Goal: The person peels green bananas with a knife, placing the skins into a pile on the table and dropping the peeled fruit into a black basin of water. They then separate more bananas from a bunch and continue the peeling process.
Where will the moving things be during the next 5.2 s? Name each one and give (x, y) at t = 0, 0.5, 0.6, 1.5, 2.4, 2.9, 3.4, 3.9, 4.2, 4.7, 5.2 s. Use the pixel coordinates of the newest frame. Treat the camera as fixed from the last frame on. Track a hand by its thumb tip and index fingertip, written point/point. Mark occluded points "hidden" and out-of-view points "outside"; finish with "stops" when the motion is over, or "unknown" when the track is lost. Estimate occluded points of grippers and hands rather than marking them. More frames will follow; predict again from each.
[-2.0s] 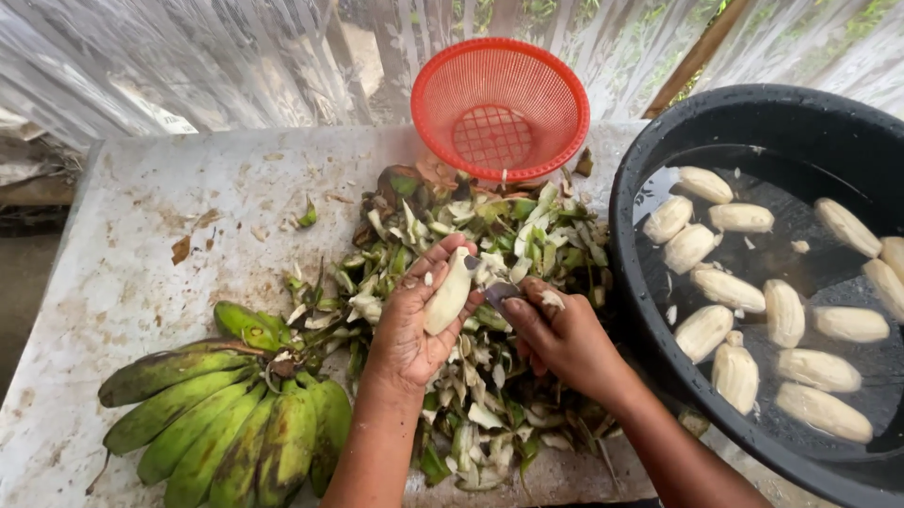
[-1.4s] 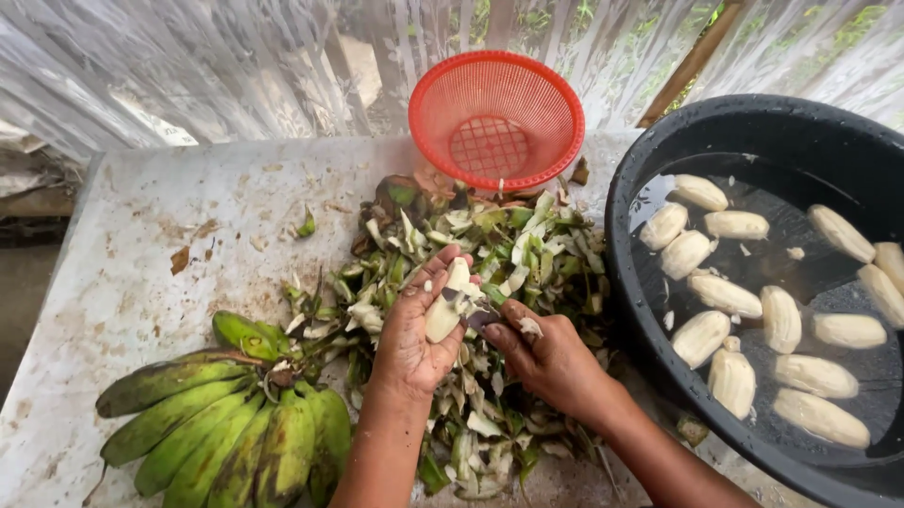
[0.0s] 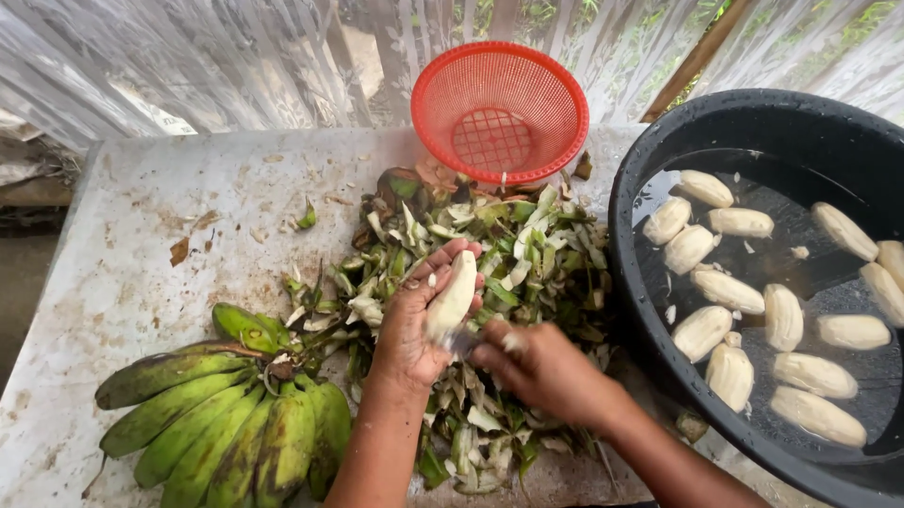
kitchen knife: (466, 343) (494, 291) (489, 302) (467, 355) (495, 292) (496, 294) (528, 306) (486, 326) (486, 324) (490, 328) (481, 337)
left hand: (444, 267)/(461, 241) (432, 269)/(439, 231) (423, 262)/(429, 229) (368, 268)/(393, 218) (406, 309)/(381, 216) (415, 312)/(381, 216) (436, 281)/(424, 231) (438, 276)/(437, 242) (443, 275)/(439, 238) (431, 269)/(437, 239) (436, 273)/(438, 248)
right hand: (478, 351)/(486, 356) (502, 305)/(510, 320) (496, 317)/(506, 333) (477, 370)/(482, 374) (505, 308)/(519, 320) (507, 311)/(518, 320) (533, 305)/(523, 316) (498, 341)/(510, 344) (495, 337)/(506, 342) (508, 343)/(510, 351) (499, 354)/(502, 336)

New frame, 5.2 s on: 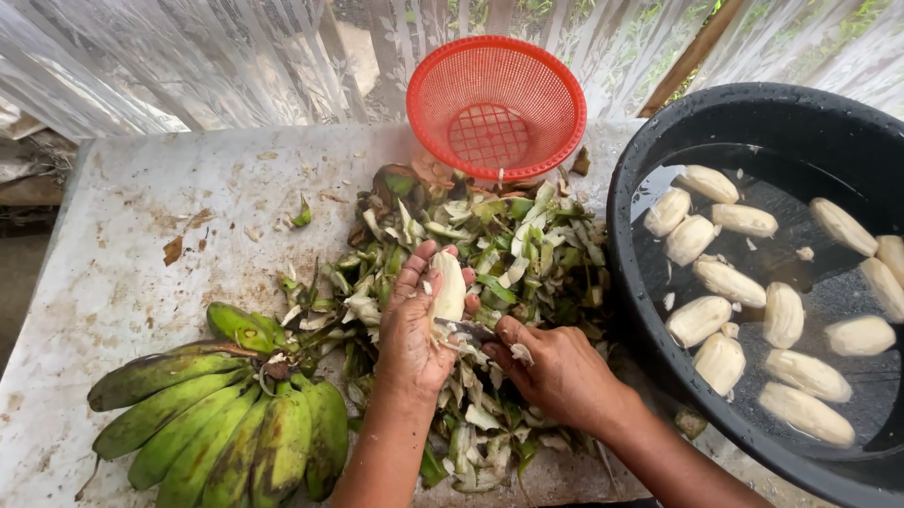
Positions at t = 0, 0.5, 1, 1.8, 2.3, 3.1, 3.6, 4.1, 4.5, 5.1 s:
kitchen knife: (477, 334) (536, 320) (561, 387) (512, 292) (505, 302) (508, 308) (512, 312) (525, 318) (546, 344) (511, 327)
peeled banana: (446, 292) (454, 253) (522, 293) (471, 295) (465, 308) (468, 310) (469, 311) (477, 310) (479, 311) (466, 315)
left hand: (431, 270)/(433, 244) (438, 277)/(434, 221) (543, 315)/(545, 246) (495, 315)/(489, 273) (496, 326)/(487, 276) (484, 317)/(464, 278) (485, 315)/(466, 281) (469, 316)/(467, 286) (476, 312)/(465, 289) (498, 336)/(479, 293)
right hand: (496, 352)/(498, 333) (533, 311)/(515, 308) (530, 330)/(510, 302) (508, 316)/(498, 261) (501, 337)/(501, 264) (504, 343)/(500, 272) (502, 342)/(500, 266) (519, 332)/(499, 273) (534, 326)/(503, 276) (514, 357)/(495, 290)

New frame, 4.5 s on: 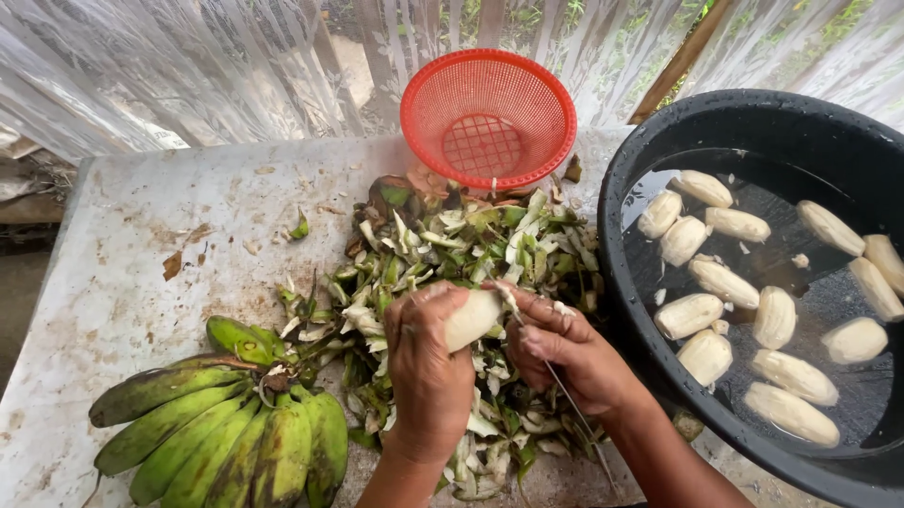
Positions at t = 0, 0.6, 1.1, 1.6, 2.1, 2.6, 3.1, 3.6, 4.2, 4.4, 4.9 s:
kitchen knife: (538, 350) (503, 333) (542, 333) (478, 356) (484, 332) (541, 331) (628, 366) (547, 333) (506, 341) (511, 336) (536, 345)
peeled banana: (470, 319) (459, 322) (463, 319) (463, 307) (464, 305) (456, 316) (642, 250) (638, 269) stops
bunch of green bananas: (226, 430) (226, 430) (226, 430) (226, 430) (226, 430) (226, 430) (226, 430) (245, 445) (241, 427) (307, 363) (306, 340)
single green banana: (246, 340) (246, 340) (246, 340) (246, 340) (246, 340) (246, 340) (246, 340) (246, 340) (224, 351) (218, 355) (202, 362)
left hand: (469, 319)/(457, 297) (490, 342)/(472, 300) (476, 354)/(481, 290) (433, 314)/(453, 283) (445, 331)/(450, 291) (447, 340)/(441, 292) (476, 352)/(456, 312) (212, 337)/(181, 339) (256, 412)/(270, 346) (343, 343)/(390, 271) (209, 392)/(210, 348)
right hand: (526, 332)/(496, 283) (506, 363)/(487, 298) (540, 310)/(504, 293) (475, 380)/(491, 282) (487, 356)/(477, 296) (552, 299)/(505, 285) (664, 262)/(616, 250) (562, 276)/(497, 275) (499, 324)/(459, 313) (514, 309)/(463, 304) (544, 302)/(493, 289)

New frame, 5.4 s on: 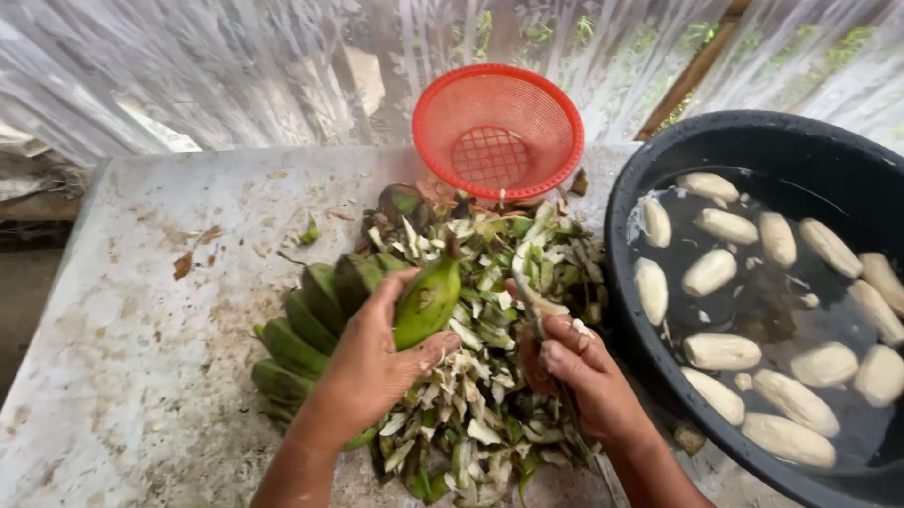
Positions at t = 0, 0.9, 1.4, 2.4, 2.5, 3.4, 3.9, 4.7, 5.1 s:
kitchen knife: (551, 353) (530, 344) (527, 339) (538, 320) (547, 321) (514, 343) (493, 330) (553, 349) (497, 359)
single green banana: (425, 301) (484, 304) (458, 306) (391, 259) (400, 263) (455, 292) (467, 295) (465, 302) (459, 302)
left hand: (459, 340)/(436, 286) (465, 323)/(472, 273) (476, 328)/(478, 283) (356, 254)/(386, 233) (371, 259)/(387, 237) (439, 294)/(448, 279) (452, 309)/(458, 290) (431, 288)/(448, 259) (421, 287)/(446, 262)
right hand: (546, 345)/(519, 292) (519, 328)/(512, 316) (530, 313)/(521, 322) (564, 269)/(528, 276) (563, 273)/(516, 281) (508, 336)/(499, 285) (494, 355)/(506, 289) (547, 320)/(516, 274) (495, 380)/(489, 309)

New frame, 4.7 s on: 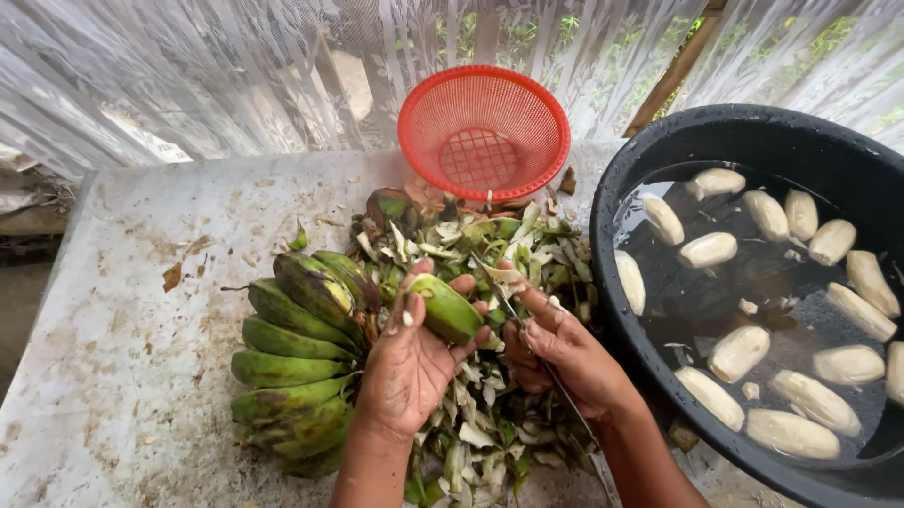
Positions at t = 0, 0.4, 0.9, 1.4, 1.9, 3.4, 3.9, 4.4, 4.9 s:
kitchen knife: (537, 353) (481, 365) (481, 365) (502, 375) (562, 333) (514, 371) (519, 352) (550, 328) (476, 339)
single green banana: (445, 309) (440, 308) (440, 313) (447, 314) (421, 328) (466, 322) (466, 304) (445, 299) (445, 310)
left hand: (410, 295)/(429, 264) (400, 294)/(427, 267) (403, 298)/(430, 279) (411, 305)/(425, 278) (404, 305)/(417, 282) (494, 333)/(475, 303) (471, 324)/(458, 286) (455, 313)/(410, 265) (421, 313)/(395, 259)
right hand: (529, 324)/(499, 277) (479, 386)/(472, 314) (471, 385)/(464, 323) (492, 340)/(479, 319) (559, 304)/(531, 285) (511, 325)/(489, 319) (520, 293)/(487, 291) (556, 277)/(513, 287) (478, 361)/(468, 294)

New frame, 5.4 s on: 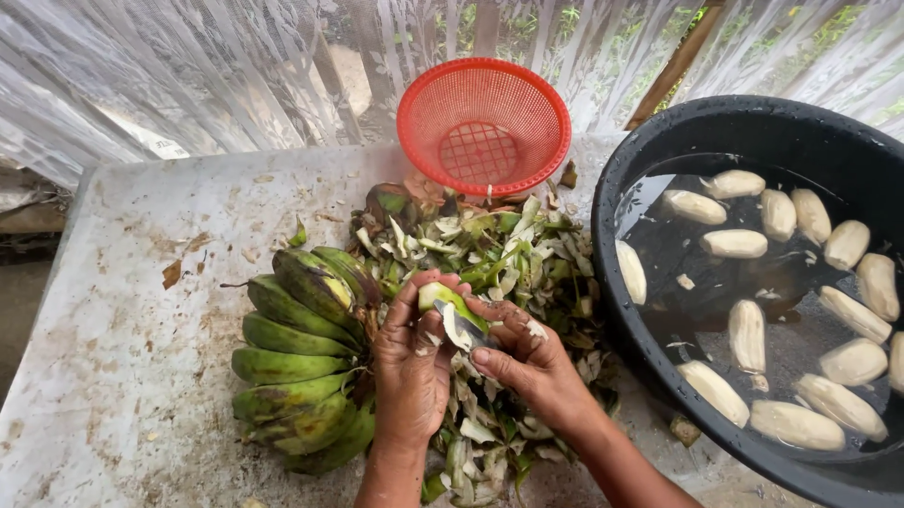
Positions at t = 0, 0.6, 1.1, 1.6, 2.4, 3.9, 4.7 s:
kitchen knife: (477, 337) (521, 368) (561, 323) (494, 345) (486, 346) (478, 344) (496, 276)
single green banana: (451, 310) (449, 311) (403, 302) (459, 309) (458, 312) (442, 304) (424, 319)
left hand: (431, 317)/(433, 277) (445, 324)/(434, 276) (369, 300)/(381, 272) (467, 333)/(452, 280) (464, 342)/(446, 291) (424, 315)/(419, 265) (397, 326)/(405, 277)
right hand: (478, 354)/(469, 304) (499, 318)/(494, 313) (556, 291)/(534, 265) (488, 348)/(475, 291) (482, 353)/(467, 292) (482, 362)/(471, 308) (503, 292)/(507, 253)

